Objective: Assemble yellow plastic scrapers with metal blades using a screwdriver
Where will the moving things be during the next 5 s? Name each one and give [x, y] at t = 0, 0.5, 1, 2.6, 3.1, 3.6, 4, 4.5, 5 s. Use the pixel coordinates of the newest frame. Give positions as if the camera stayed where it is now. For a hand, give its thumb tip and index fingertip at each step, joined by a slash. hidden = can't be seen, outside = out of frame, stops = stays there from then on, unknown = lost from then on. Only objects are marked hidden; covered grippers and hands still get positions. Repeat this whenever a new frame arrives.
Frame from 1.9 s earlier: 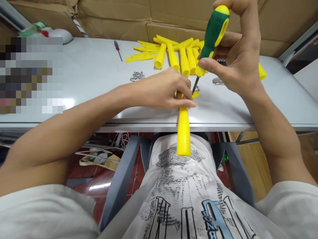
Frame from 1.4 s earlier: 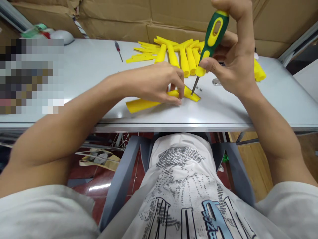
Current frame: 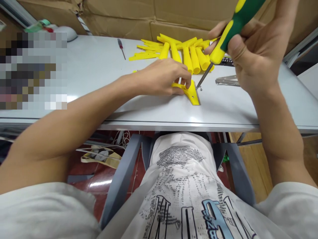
green and yellow screwdriver: [227, 37] [208, 52] [208, 53] [210, 48] [211, 47] [209, 51] [206, 54] stops
left hand: [185, 93]/[184, 91] [191, 89]/[185, 90] [188, 91]/[185, 91] [182, 92]/[182, 90] [182, 91]/[182, 90] [188, 95]/[183, 92] [189, 94]/[183, 90] [186, 93]/[182, 91] [191, 98]/[182, 91]
right hand: [220, 61]/outside [209, 75]/[222, 2] [209, 73]/[226, 4] [199, 57]/outside [203, 61]/outside [210, 63]/outside [204, 62]/outside unknown

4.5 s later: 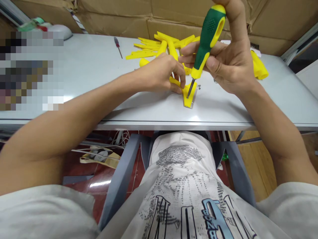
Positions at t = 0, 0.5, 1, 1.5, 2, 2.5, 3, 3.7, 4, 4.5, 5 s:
green and yellow screwdriver: [204, 51] [203, 51] [207, 47] [232, 29] [216, 84] [218, 85] stops
yellow plastic scraper with metal blade: [171, 80] [171, 80] [170, 82] [170, 83] [171, 84] [172, 83] [172, 80] [173, 80] [172, 77] [174, 74] [166, 48]
small metal screw: [199, 86] [199, 86] [199, 86] [199, 86] [199, 86] [201, 75] [204, 58] [196, 55] hidden hidden hidden
left hand: [185, 92]/[181, 90] [190, 97]/[181, 90] [187, 96]/[180, 91] [187, 96]/[179, 92] [189, 95]/[181, 92] [190, 96]/[183, 81] [187, 94]/[188, 66] [186, 90]/[192, 66] [186, 87]/[193, 65] [188, 84]/[198, 57] [188, 61]/[185, 61]

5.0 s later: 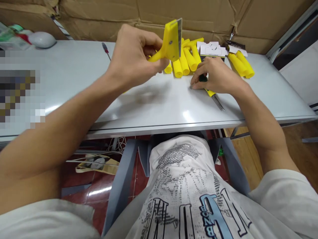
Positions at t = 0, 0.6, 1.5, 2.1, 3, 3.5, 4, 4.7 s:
green and yellow screwdriver: [209, 89] [209, 89] [209, 89] [209, 89] [209, 89] [209, 89] [209, 89] [215, 43]
yellow plastic scraper with metal blade: [157, 57] [159, 79] [162, 74] [162, 73] [161, 70] [162, 72] [162, 79] [161, 87]
small metal nut: [191, 87] [188, 65] [182, 72] hidden hidden hidden hidden hidden
left hand: [178, 68]/[175, 68] [179, 81]/[169, 78] [182, 82]/[175, 80] [181, 81]/[175, 80] [184, 79]/[179, 76] [180, 81]/[181, 76] unknown
right hand: [187, 89]/[194, 87] [184, 63]/[186, 62] [175, 72]/[182, 69] [171, 76]/[181, 64] [174, 71]/[183, 71] [179, 77]/[185, 52] [195, 65]/[196, 61] [175, 82]/[170, 47]

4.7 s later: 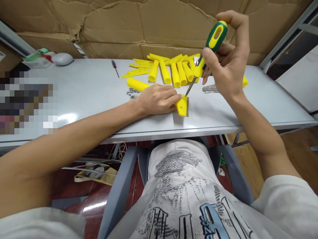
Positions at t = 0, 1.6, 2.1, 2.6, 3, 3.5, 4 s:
green and yellow screwdriver: [205, 57] [190, 59] [195, 58] [195, 64] [196, 62] [202, 62] [201, 63]
right hand: [173, 90]/[169, 61] [184, 65]/[196, 21] [193, 67]/[204, 20] [178, 53]/[181, 13] [175, 50]/[182, 20] [209, 43]/[211, 24] [218, 59]/[223, 28]

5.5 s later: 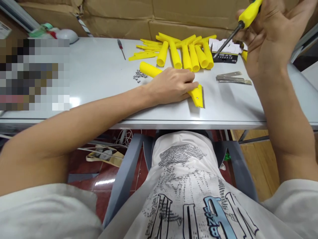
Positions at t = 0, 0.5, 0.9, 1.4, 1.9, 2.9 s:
green and yellow screwdriver: hidden [224, 30] [217, 39] [215, 41] stops
yellow plastic scraper with metal blade: [175, 82] [181, 89] [180, 88] [179, 89] [177, 88] [206, 111]
left hand: [191, 91]/[194, 92] [189, 95]/[199, 91] [191, 96]/[196, 94] [192, 96]/[196, 95] [188, 91]/[186, 86] [204, 112]/[207, 116]

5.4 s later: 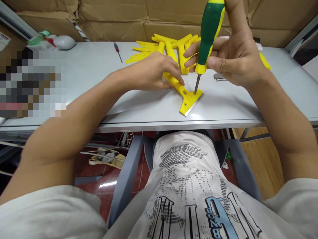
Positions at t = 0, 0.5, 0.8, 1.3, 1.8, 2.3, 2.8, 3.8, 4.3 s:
green and yellow screwdriver: [206, 46] [204, 49] [207, 44] [210, 43] [212, 41] [210, 43] [215, 37] [217, 35] [214, 39]
yellow plastic scraper with metal blade: [176, 85] [176, 84] [177, 83] [177, 84] [177, 84] [177, 84] [181, 91] [179, 89] [176, 88]
left hand: [184, 93]/[182, 89] [181, 87]/[185, 87] [181, 89]/[184, 86] [182, 90]/[185, 87] [182, 91]/[184, 87] [181, 91]/[183, 86] [186, 97]/[186, 94] [171, 95]/[176, 91] [177, 95]/[177, 87]
right hand: [216, 77]/outside [206, 76]/outside [205, 74]/outside [199, 77]/outside [205, 61]/outside [208, 74]/outside [194, 55]/outside [205, 43]/outside [208, 51]/outside

